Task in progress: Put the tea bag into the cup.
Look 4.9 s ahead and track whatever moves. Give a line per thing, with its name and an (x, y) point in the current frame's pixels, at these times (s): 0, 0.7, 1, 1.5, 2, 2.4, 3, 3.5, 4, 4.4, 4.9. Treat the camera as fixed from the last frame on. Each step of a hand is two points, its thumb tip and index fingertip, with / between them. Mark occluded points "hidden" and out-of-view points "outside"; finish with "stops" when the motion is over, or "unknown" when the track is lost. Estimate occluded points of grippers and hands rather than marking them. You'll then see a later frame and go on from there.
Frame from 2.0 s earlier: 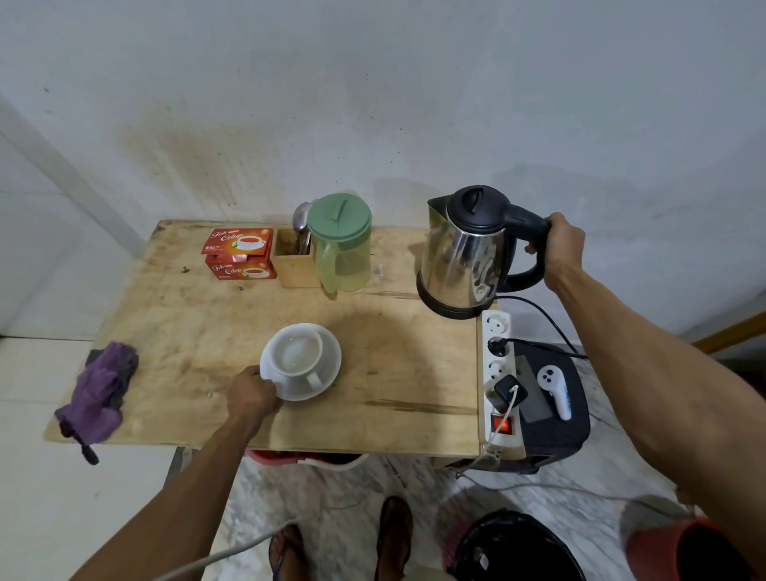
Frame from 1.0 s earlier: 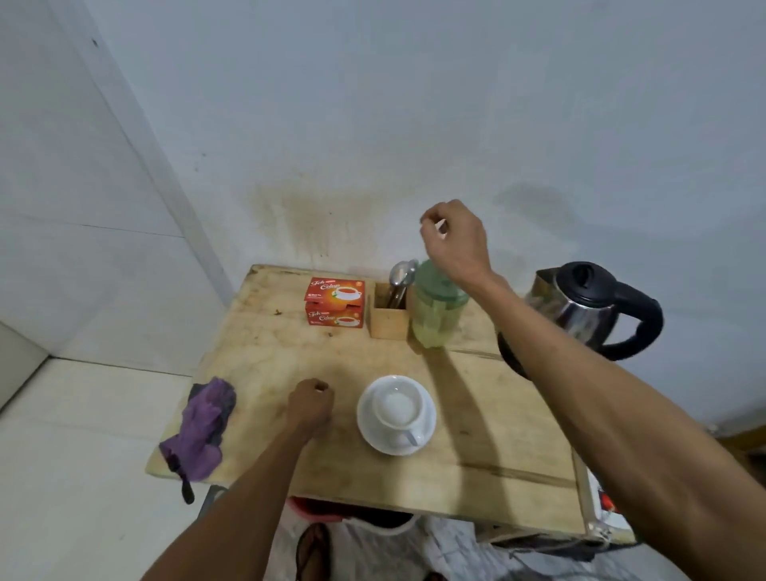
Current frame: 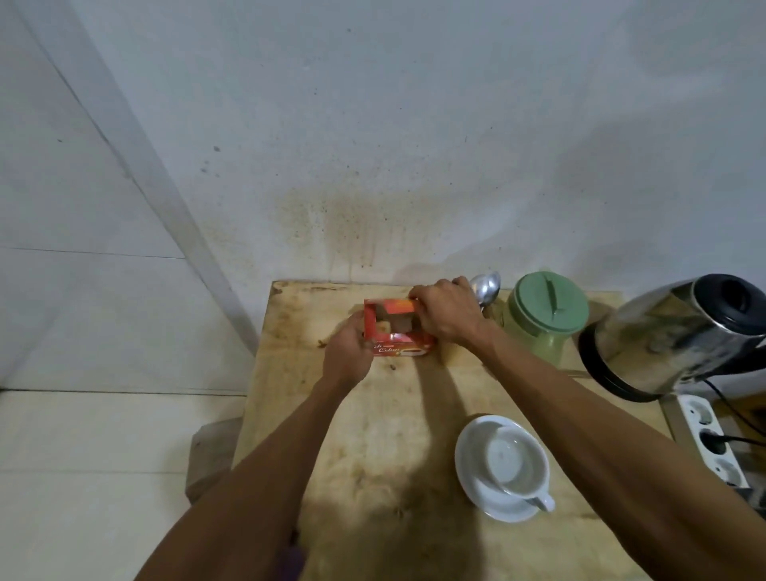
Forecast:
tea bag with string: hidden hidden hidden hidden hidden (396, 315) (424, 332) (430, 350) (428, 357) stops
left hand: (372, 337)/(372, 312) (369, 329)/(370, 325) (365, 331)/(369, 321) (363, 330)/(366, 319) (379, 335)/(370, 325) (379, 337)/(376, 312) (389, 329)/(372, 309) (399, 313)/(378, 297) (395, 331)/(379, 309) (405, 337)/(387, 305) (409, 339)/(393, 303)
right hand: (416, 304)/(416, 298) (408, 313)/(402, 317) (398, 324)/(399, 337) (380, 320)/(384, 326) (391, 314)/(387, 325) (412, 304)/(410, 305) (436, 315)/(440, 316) (444, 333)/(447, 336) (445, 338)/(453, 342) stops

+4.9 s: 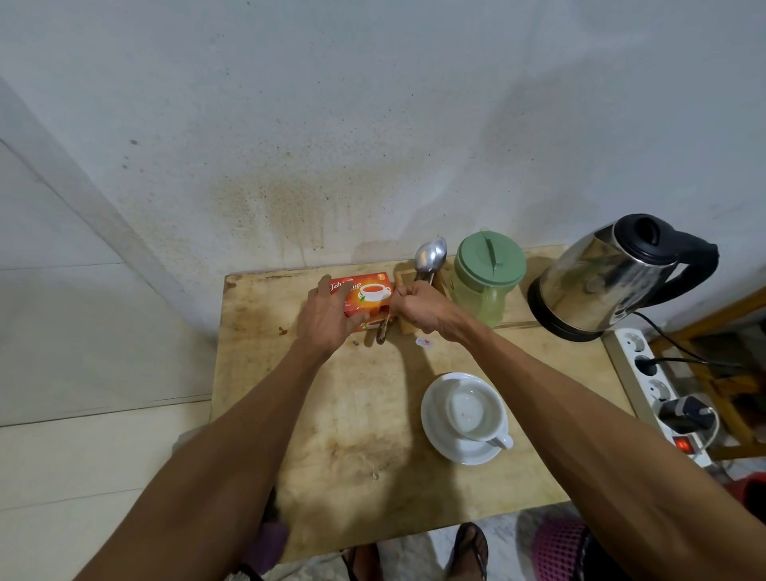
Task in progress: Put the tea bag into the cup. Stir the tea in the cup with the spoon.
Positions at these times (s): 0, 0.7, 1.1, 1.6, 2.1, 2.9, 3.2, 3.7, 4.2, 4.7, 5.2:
tea bag with string: (383, 329) (392, 324) (388, 325) (440, 349) (484, 412) (492, 428) (487, 431) (484, 432) (487, 428) stops
left hand: (366, 313)/(347, 281) (365, 309)/(359, 277) (365, 312)/(359, 280) (401, 357)/(383, 330) (463, 445)/(441, 433) (454, 459)/(440, 439) (461, 456)/(453, 421) (461, 453)/(452, 419) stops
right hand: (395, 309)/(402, 312) (400, 311)/(402, 312) (404, 312)/(408, 315) (456, 328)/(472, 336) (503, 393)/(502, 405) (506, 405)/(500, 410) (503, 396)/(495, 408) (499, 404)/(492, 412) stops

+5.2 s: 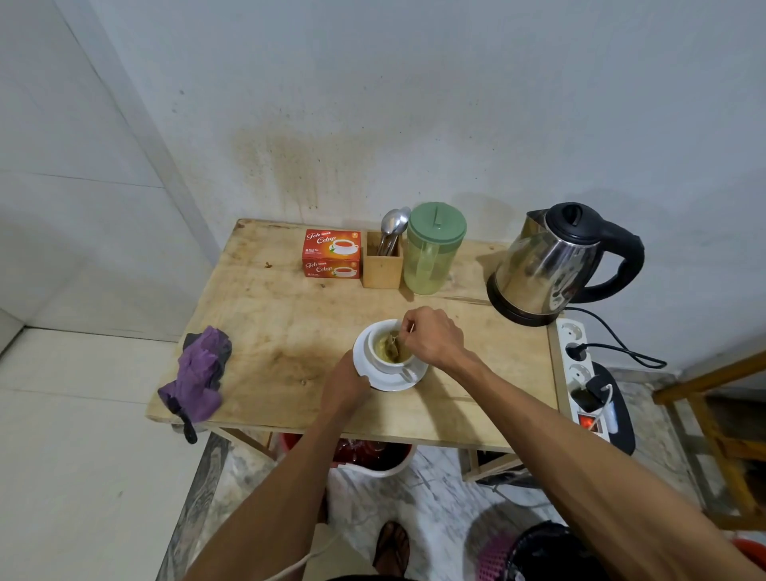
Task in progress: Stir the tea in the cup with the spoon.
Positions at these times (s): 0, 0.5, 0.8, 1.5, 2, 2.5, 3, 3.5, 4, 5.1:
tea bag with string: (393, 346) (387, 343) (386, 344) (389, 345) (388, 347) (395, 345) (397, 344) (419, 353) (509, 385) (533, 397)
white cup: (391, 346) (391, 346) (391, 346) (391, 346) (391, 346) (391, 346) (392, 344) (414, 351) (502, 381) (518, 383)
white saucer: (390, 358) (390, 358) (390, 358) (390, 358) (390, 358) (390, 358) (386, 355) (408, 362) (492, 391) (507, 393)
left hand: (374, 370)/(374, 350) (372, 370)/(375, 352) (377, 368)/(379, 353) (375, 366)/(379, 355) (375, 367)/(379, 351) (367, 377)/(367, 363) (357, 358)/(362, 352) (383, 369)/(383, 354) (465, 400)/(463, 382) (476, 399)/(475, 382)
right hand: (406, 332)/(399, 337) (401, 330)/(394, 335) (400, 324)/(393, 329) (402, 326)/(393, 332) (405, 327)/(397, 333) (426, 342)/(423, 350) (426, 388)/(416, 386) (442, 393)/(431, 392) (533, 432)/(524, 424) (549, 401)/(567, 402)

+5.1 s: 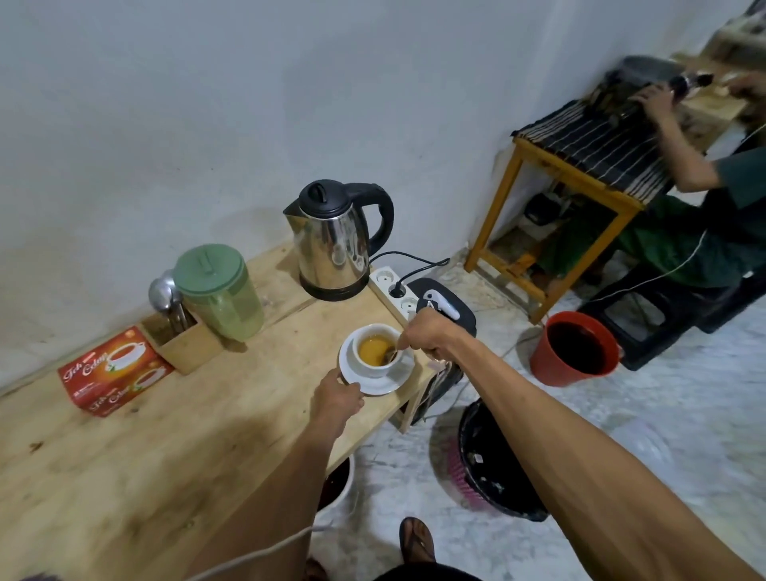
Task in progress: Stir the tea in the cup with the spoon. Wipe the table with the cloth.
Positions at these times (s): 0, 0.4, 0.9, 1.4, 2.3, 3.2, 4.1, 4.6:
tea bag with string: (390, 355) (389, 352) (391, 348) (391, 345) (507, 409) hidden hidden hidden
left hand: (358, 386)/(348, 373) (358, 389)/(348, 374) (363, 397)/(351, 382) (358, 396)/(350, 383) (360, 388)/(354, 383) (369, 389)/(368, 385) outside outside
right hand: (402, 348)/(412, 340) (406, 335)/(406, 337) (402, 330)/(402, 334) (409, 327)/(400, 331) (519, 401)/(519, 410) (491, 421)/(493, 432) outside outside

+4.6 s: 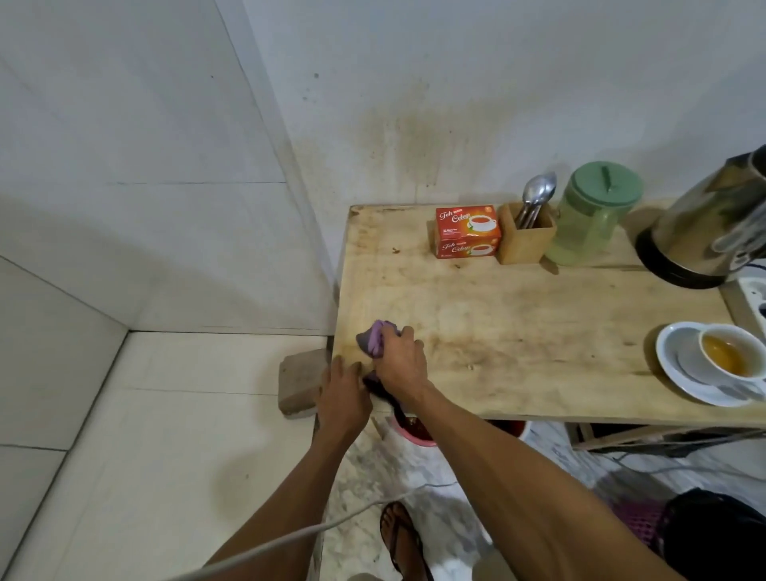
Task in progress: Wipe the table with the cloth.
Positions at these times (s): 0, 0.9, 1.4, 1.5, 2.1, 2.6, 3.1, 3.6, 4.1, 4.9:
purple and grey cloth: (378, 345) (625, 295) (595, 273) (638, 256) (623, 271) (588, 316) (599, 343) (613, 334) (571, 315) (485, 328)
left hand: (363, 386)/(358, 366) (509, 365)/(493, 322) (509, 363)/(493, 318) (507, 362)/(493, 316) (532, 356)/(516, 309) (531, 356)/(515, 309) (528, 359)/(515, 314) (497, 371)/(485, 328) (468, 383)/(456, 335) (464, 385)/(453, 335)
right hand: (375, 367)/(385, 340) (587, 308)/(619, 284) (564, 294)/(561, 269) (599, 264)/(602, 261) (598, 291)/(606, 263) (564, 348)/(569, 315) (576, 378)/(575, 348) (587, 348)/(589, 327) (549, 324)/(558, 308) (477, 345)/(470, 323)

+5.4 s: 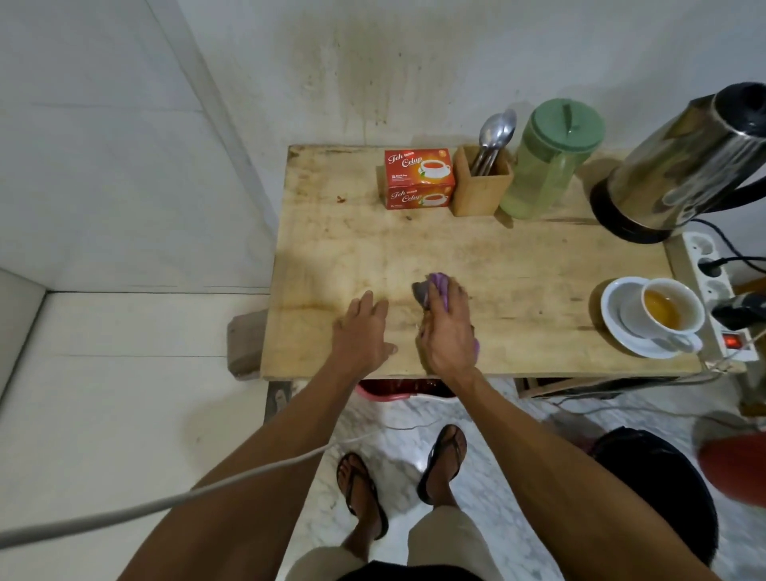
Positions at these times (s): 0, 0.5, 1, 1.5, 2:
purple and grey cloth: (436, 295) (378, 271) (313, 297) (304, 318) (300, 319)
left hand: (396, 345)/(383, 299) (338, 356)/(314, 312) (311, 341)/(302, 325) (286, 327)/(300, 331) (288, 323)/(293, 309)
right hand: (432, 313)/(434, 281) (372, 285)/(372, 262) (317, 312)/(307, 286) (322, 326)/(311, 321) (314, 331)/(306, 324)

